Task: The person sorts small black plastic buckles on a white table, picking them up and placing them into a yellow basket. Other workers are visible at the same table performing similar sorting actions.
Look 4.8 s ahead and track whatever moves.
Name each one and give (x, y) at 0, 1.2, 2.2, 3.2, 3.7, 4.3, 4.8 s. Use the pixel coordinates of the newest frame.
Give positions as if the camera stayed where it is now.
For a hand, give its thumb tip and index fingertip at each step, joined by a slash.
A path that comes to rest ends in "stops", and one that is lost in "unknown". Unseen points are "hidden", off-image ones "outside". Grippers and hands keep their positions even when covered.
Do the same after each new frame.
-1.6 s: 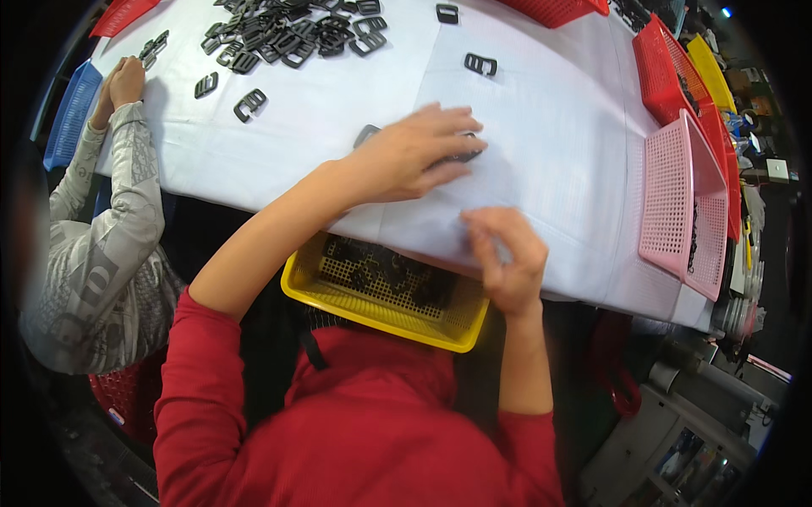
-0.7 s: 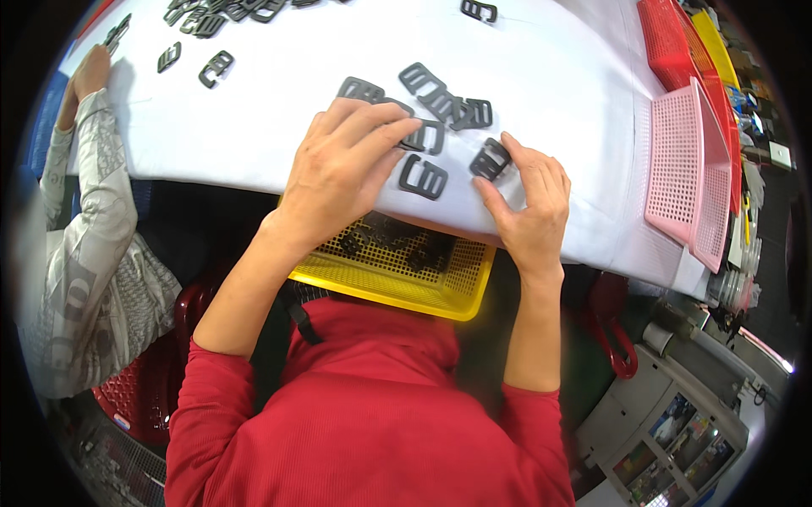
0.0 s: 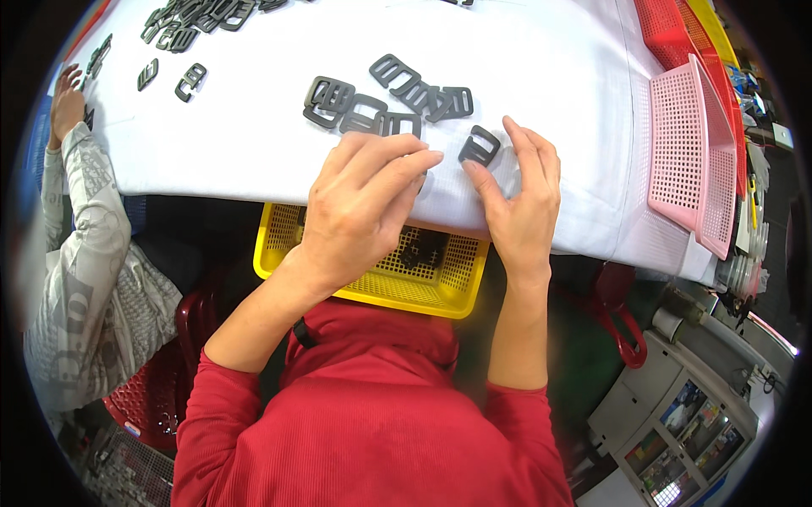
black plastic buckle: (480, 147) (410, 268) (410, 243) hidden hidden hidden hidden
black plastic buckle: hidden hidden hidden (423, 96) (501, 158) stops
black plastic buckle: (330, 95) (330, 95) (330, 95) (327, 116) (310, 125) (286, 119) (282, 110)
black plastic buckle: (321, 110) (321, 110) (321, 110) (297, 102) (323, 92) hidden hidden
left hand: (409, 176)/(433, 155) (400, 247)/(411, 263) (406, 239)/(400, 253) (321, 103)/(325, 81) (308, 91)/(309, 66) (300, 115)/(288, 51) (369, 144)/(386, 105)
right hand: (469, 170)/(498, 130) (443, 265)/(426, 235) (451, 224)/(444, 212) (405, 94)/(413, 70) (333, 102)/(332, 80) (342, 75)/(340, 58) (453, 133)/(463, 89)

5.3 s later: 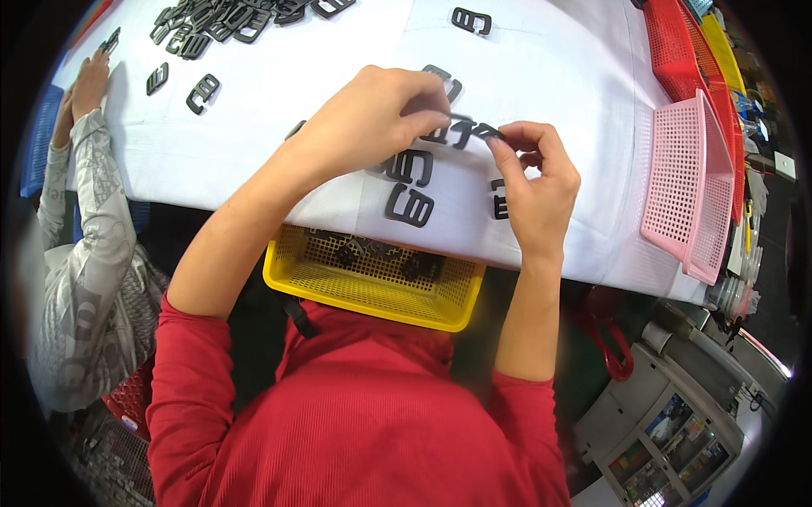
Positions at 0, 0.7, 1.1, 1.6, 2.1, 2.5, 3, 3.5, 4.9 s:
black plastic buckle: (409, 205) (409, 205) (417, 203) (429, 205) (434, 196) stops
black plastic buckle: (203, 93) (203, 93) (203, 93) (203, 93) (203, 93) (282, 124) (307, 123) stops
black plastic buckle: (471, 20) (471, 20) (471, 20) (471, 20) (471, 20) (471, 20) (482, 80) stops
black plastic buckle: (450, 131) (446, 111) (433, 116) stops
black plastic buckle: (411, 166) (411, 166) (405, 167) (433, 161) (442, 159) stops
black plastic buckle: (375, 150) (375, 150) (375, 150) (382, 167) (374, 172) stops
left hand: (436, 125)/(438, 112) (446, 98)/(435, 83) (358, 129)/(380, 102) (369, 172)/(385, 145) (184, 114)/(183, 93) (269, 148)/(268, 114) outside (422, 9)/(412, 15) (290, 138)/(300, 111)
right hand: (489, 145)/(502, 135) (486, 166)/(492, 155) (427, 191)/(421, 160) (453, 168)/(447, 150) (433, 217)/(434, 188) (473, 82)/(481, 52) (496, 72)/(497, 64) (456, 126)/(466, 100) (635, 453)/(585, 436)

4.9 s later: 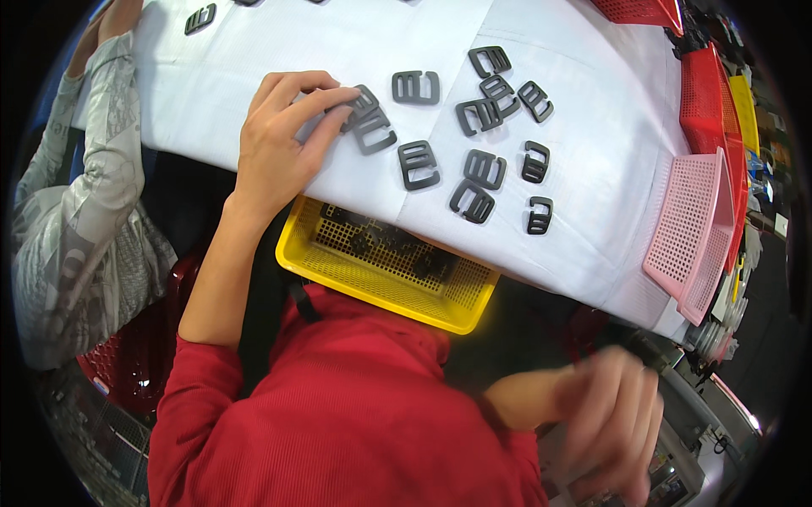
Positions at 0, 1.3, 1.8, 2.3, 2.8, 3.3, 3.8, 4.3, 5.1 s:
black plastic buckle: (472, 202) (424, 212) hidden hidden hidden hidden hidden hidden hidden
black plastic buckle: (499, 94) (436, 131) hidden hidden hidden hidden hidden hidden hidden
black plastic buckle: (539, 215) (468, 214) hidden hidden hidden hidden hidden hidden hidden
black plastic buckle: (485, 169) (429, 172) hidden hidden hidden hidden hidden hidden hidden
black plastic buckle: hidden hidden hidden hidden (441, 123) (411, 156) (401, 164) stops
black plastic buckle: hidden hidden hidden hidden (470, 155) (472, 158) (472, 179) (475, 187) (475, 187)
left hand: (329, 115)/(346, 89) (400, 153)/(425, 109) (248, 55)/(253, 26) outside (433, 86)/(452, 60) (404, 165)/(414, 140) (496, 97)/(520, 88) (529, 80)/(539, 68) (523, 76)/(530, 69)
right hand: (633, 463)/(588, 447) (430, 150)/(438, 110) (407, 291)/(407, 274) (447, 237)/(439, 234) (494, 170)/(510, 148) (471, 198)/(497, 175) (488, 186)/(494, 173) (554, 114)/(574, 98) (547, 103)/(565, 101)

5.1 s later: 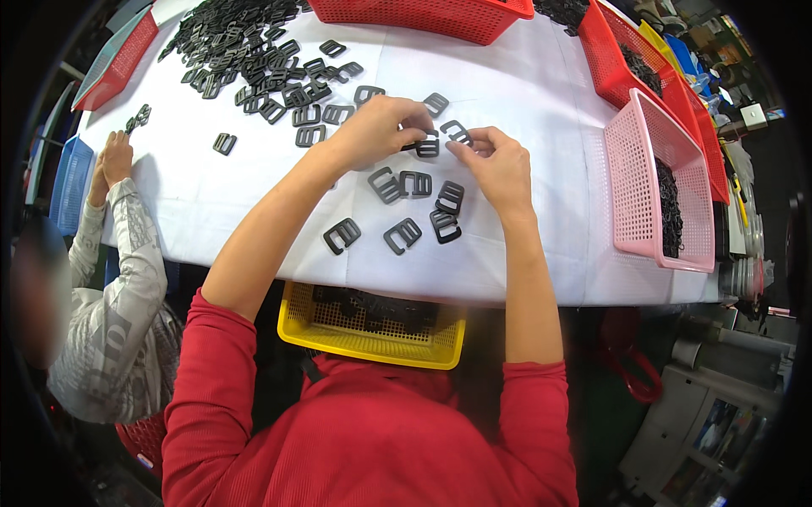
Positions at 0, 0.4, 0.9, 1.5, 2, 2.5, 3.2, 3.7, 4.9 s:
black plastic buckle: (445, 226) (445, 226) (445, 226) (445, 226) (445, 226) (445, 226) (445, 226) (445, 226) (421, 277)
black plastic buckle: (449, 198) (449, 198) (449, 198) (449, 198) (449, 198) (449, 198) (449, 198) (471, 198) (458, 210)
black plastic buckle: (386, 185) (386, 185) (386, 185) (386, 185) (386, 185) (386, 185) (397, 187) (373, 198) (373, 198)
black plastic buckle: hidden hidden (361, 156) (360, 152) (316, 175) stops
black plastic buckle: hidden hidden hidden (312, 137) (315, 137) (305, 146) (292, 154) stops
black plastic buckle: hidden (426, 125) (371, 154) stops
black plastic buckle: hidden hidden hidden (337, 116) (337, 116) (334, 114) (352, 127) stops
black plastic buckle: hidden hidden hidden (374, 113) (376, 112) (383, 108) (394, 103) stops
black plastic buckle: hidden hidden (367, 97) (365, 95) (428, 91) stops
left hand: (419, 135)/(424, 127) (416, 117)/(421, 112) (365, 130)/(370, 121) (364, 168)/(373, 147) (317, 143)/(316, 125) (296, 143)/(301, 138) (394, 206)/(397, 177) (324, 200)/(330, 179) (311, 264)/(310, 212)
right hand: (448, 147)/(469, 138) (437, 153)/(443, 129) (436, 137)/(438, 124) (390, 101)/(387, 90) (379, 123)/(377, 109) (355, 117)/(355, 102) (456, 181)/(452, 168) (483, 195)/(487, 186) (423, 268)/(458, 200)

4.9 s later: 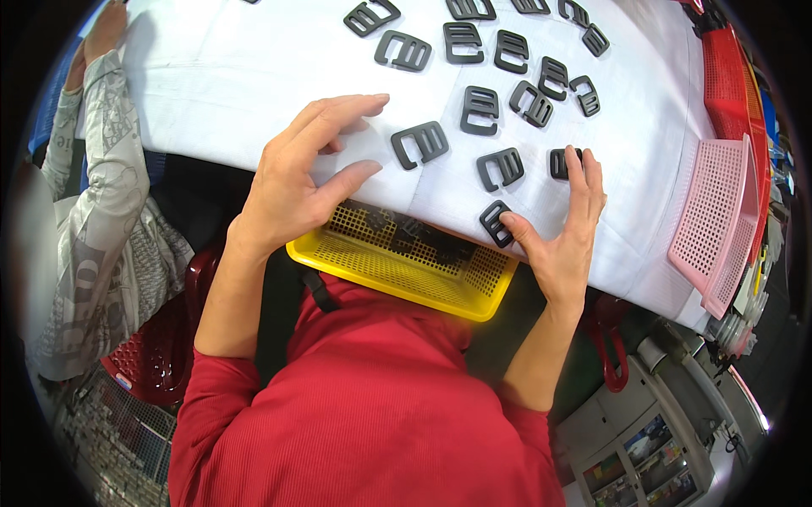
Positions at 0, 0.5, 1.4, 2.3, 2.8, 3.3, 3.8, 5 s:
black plastic buckle: (500, 169) (456, 177) hidden hidden hidden hidden hidden hidden
black plastic buckle: (499, 223) (459, 219) hidden hidden hidden hidden hidden hidden
black plastic buckle: (370, 15) (370, 15) (371, 14) (484, 168) (484, 168) (484, 168) (484, 168) hidden
black plastic buckle: (511, 52) (511, 52) (511, 52) (510, 59) (485, 115) (485, 115) (485, 115) hidden
black plastic buckle: (553, 77) (553, 77) (553, 77) (553, 77) (553, 77) (553, 77) (522, 126) hidden
black plastic buckle: (584, 95) (584, 95) (584, 95) (581, 102) (540, 159) (540, 159) (542, 158) hidden
black plastic buckle: (471, 8) (471, 8) (471, 8) (471, 8) (471, 8) (471, 8) (482, 67) hidden
black plastic buckle: (528, 4) (528, 4) (528, 4) (528, 4) (528, 4) (528, 4) (515, 75) hidden
black plastic buckle: (574, 11) (574, 11) (574, 11) (574, 11) (575, 16) (524, 69) hidden hidden
black plastic buckle: (595, 41) (595, 41) (595, 41) (595, 41) (595, 46) (534, 89) hidden hidden
left hand: (361, 172)/(381, 103) (361, 166)/(387, 113) (334, 84)/(357, 33) (458, 94)/(502, 55) outside outside (465, 54)/(485, 22) outside
right hand: (499, 211)/(566, 149) (435, 198)/(466, 133) (447, 245)/(439, 224) (555, 128)/(571, 92) (567, 37)/(575, 12) (539, 57)/(519, 39) (517, 81)/(513, 48) (477, 181)/(463, 175)

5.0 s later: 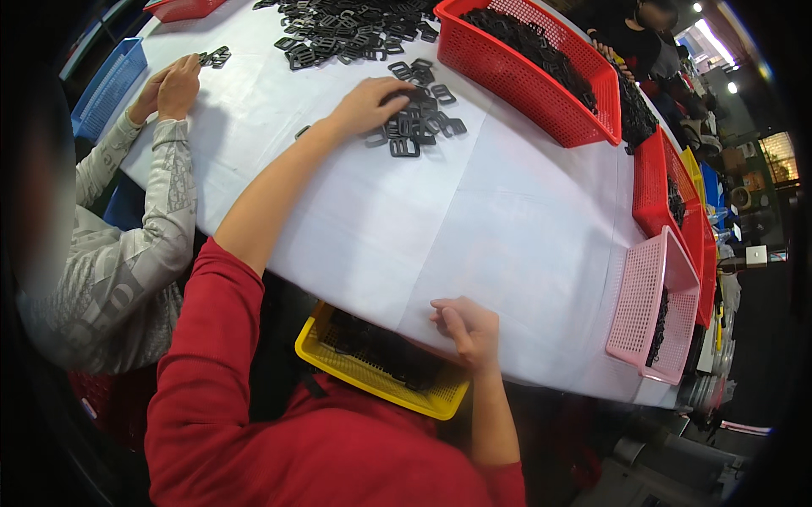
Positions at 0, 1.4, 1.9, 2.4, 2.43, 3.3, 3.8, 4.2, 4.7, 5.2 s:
black plastic buckle: hidden (443, 274) (432, 279) (450, 298) stops
black plastic buckle: hidden (471, 282) (466, 279) (475, 281) (476, 281) (493, 283) stops
black plastic buckle: hidden hidden (435, 235) (430, 239) (430, 240) hidden hidden (380, 250) stops
black plastic buckle: hidden hidden hidden hidden hidden (499, 236) (512, 254) (504, 316) stops
black plastic buckle: hidden hidden hidden hidden hidden (479, 233) (488, 232) (411, 269) (409, 274) (406, 280)
left hand: (403, 101)/(410, 85) (452, 257)/(456, 246) (435, 259)/(438, 247) (417, 246)/(423, 231) (423, 247)/(429, 231) (468, 237)/(492, 215) (487, 241)/(489, 237) (399, 282)/(418, 272) (462, 259)/(476, 244) (484, 243)/(493, 229)
right hand: (442, 310)/(432, 305) (470, 289)/(473, 276) (467, 290)/(470, 277) (468, 286)/(466, 269) (464, 276)/(465, 258) (509, 233)/(504, 227) (515, 266)/(520, 254) (502, 325)/(509, 317) (511, 255)/(517, 230) (507, 258)/(511, 245)

